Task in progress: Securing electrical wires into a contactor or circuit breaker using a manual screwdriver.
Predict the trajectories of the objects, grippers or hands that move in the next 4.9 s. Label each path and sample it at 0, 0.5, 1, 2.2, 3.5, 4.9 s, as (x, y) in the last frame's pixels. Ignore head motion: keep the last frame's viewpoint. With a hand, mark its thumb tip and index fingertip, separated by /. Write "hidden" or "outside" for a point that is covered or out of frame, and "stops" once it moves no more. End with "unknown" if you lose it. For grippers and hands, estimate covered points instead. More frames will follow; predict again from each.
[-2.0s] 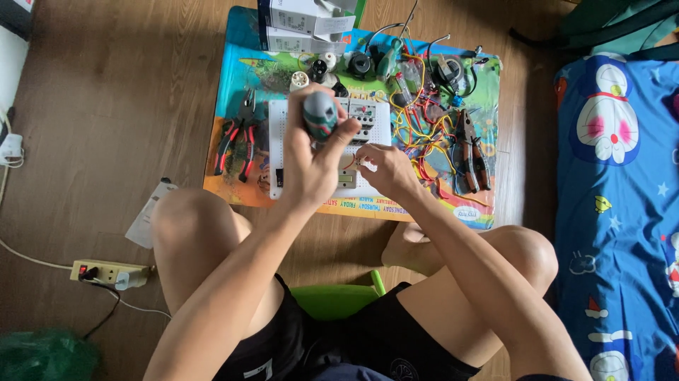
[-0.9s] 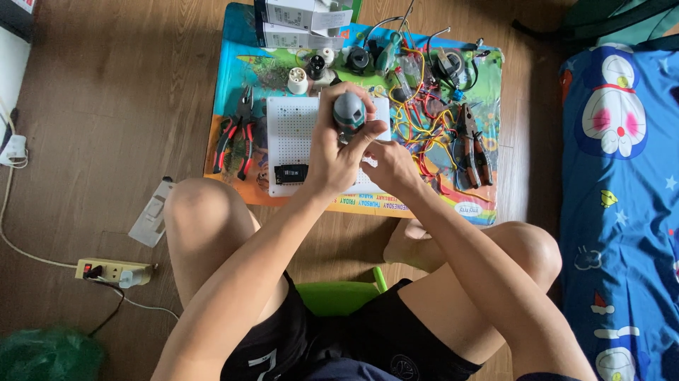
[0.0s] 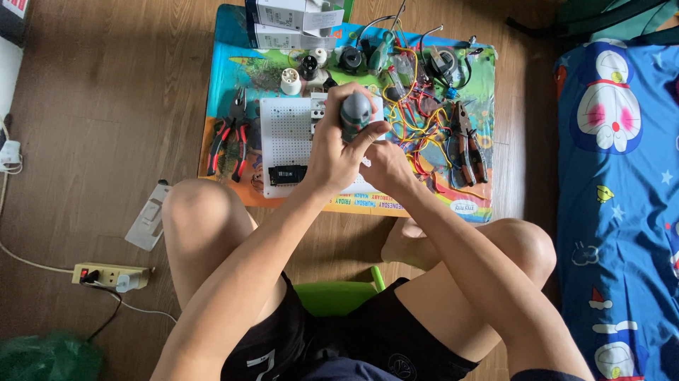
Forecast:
left hand: (386, 122)/(365, 94) (387, 121)/(368, 92) (412, 139)/(379, 70) (386, 108)/(389, 89) (399, 119)/(397, 98) (397, 121)/(394, 92)
right hand: (360, 164)/(365, 159) (360, 164)/(366, 161) (360, 149)/(363, 146) (362, 162)/(373, 163) (359, 163)/(366, 150) (356, 163)/(366, 153)

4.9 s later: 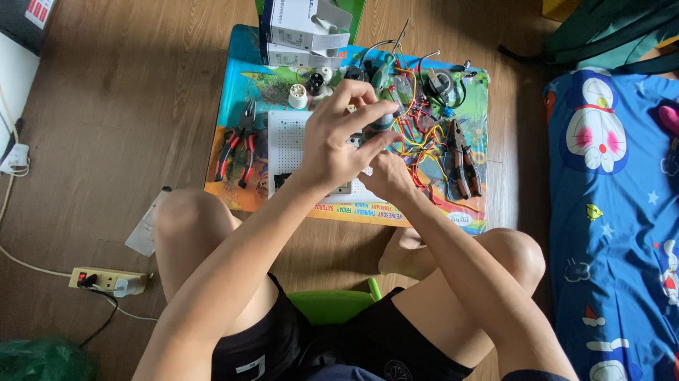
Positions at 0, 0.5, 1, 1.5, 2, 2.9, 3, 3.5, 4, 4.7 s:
left hand: (400, 132)/(397, 105) (388, 128)/(403, 89) (398, 130)/(402, 105) (396, 135)/(405, 106) (398, 132)/(399, 100) (393, 132)/(403, 97) (388, 134)/(404, 111) (394, 126)/(395, 94) (392, 132)/(403, 107) (391, 141)/(410, 121)

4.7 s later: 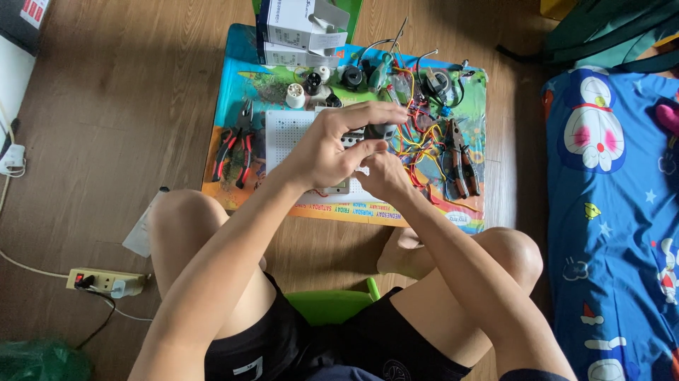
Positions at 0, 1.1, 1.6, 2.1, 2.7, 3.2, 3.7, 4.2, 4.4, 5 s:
left hand: (388, 140)/(407, 120) (398, 140)/(405, 113) (399, 145)/(413, 118) (393, 133)/(394, 107) (388, 135)/(402, 112) (402, 142)/(410, 110) (399, 142)/(404, 107) (394, 128)/(403, 100) (394, 137)/(401, 91) (404, 147)/(402, 120)

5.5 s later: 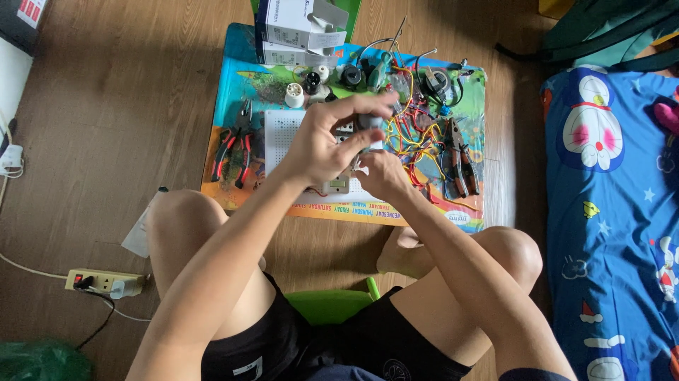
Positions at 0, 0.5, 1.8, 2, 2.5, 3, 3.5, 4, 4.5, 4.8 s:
left hand: (389, 132)/(397, 112) (394, 125)/(387, 93) (392, 133)/(406, 111) (397, 136)/(391, 108) (393, 142)/(408, 109) (402, 140)/(409, 109) (399, 152)/(412, 123) (401, 151)/(405, 120) (402, 155)/(407, 119) (396, 143)/(402, 106)
right hand: (357, 174)/(360, 168) (360, 172)/(364, 168) (354, 174)/(360, 168) (359, 169)/(366, 162) (353, 172)/(358, 165) (353, 167)/(362, 160) (346, 170)/(363, 161) (349, 171)/(368, 168) (352, 170)/(358, 154) (353, 173)/(362, 161)

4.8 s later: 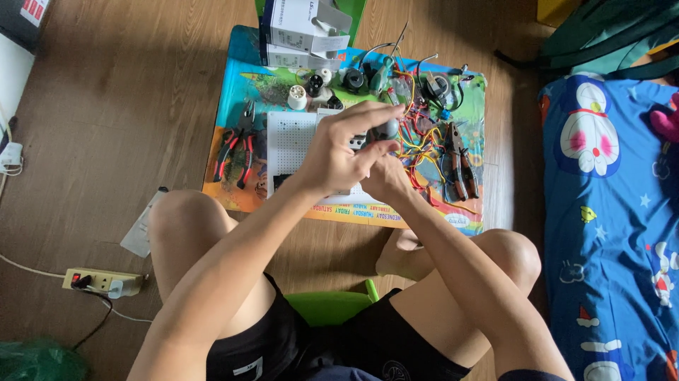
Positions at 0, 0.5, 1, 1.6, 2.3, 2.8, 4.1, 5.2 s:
left hand: (401, 144)/(407, 108) (402, 145)/(405, 110) (396, 150)/(418, 109) (398, 135)/(400, 105) (394, 133)/(392, 98) (382, 128)/(399, 101) (402, 133)/(402, 101) (396, 138)/(401, 109)

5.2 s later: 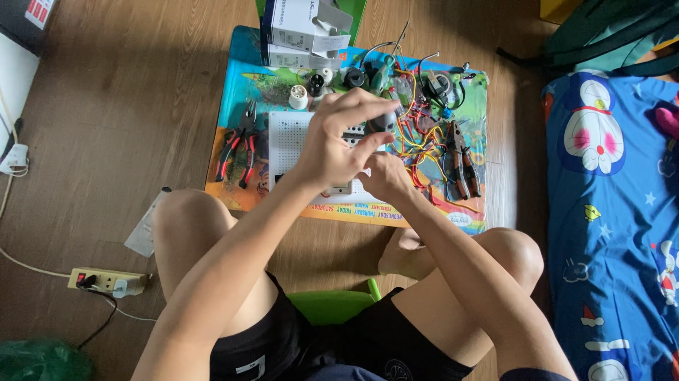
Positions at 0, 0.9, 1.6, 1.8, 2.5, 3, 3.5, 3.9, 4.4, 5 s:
left hand: (395, 137)/(400, 108) (403, 140)/(404, 114) (399, 136)/(399, 111) (401, 135)/(407, 112) (402, 137)/(403, 115) (396, 141)/(404, 115) (393, 141)/(401, 109) (394, 142)/(399, 111) (393, 144)/(404, 125) (400, 151)/(414, 122)

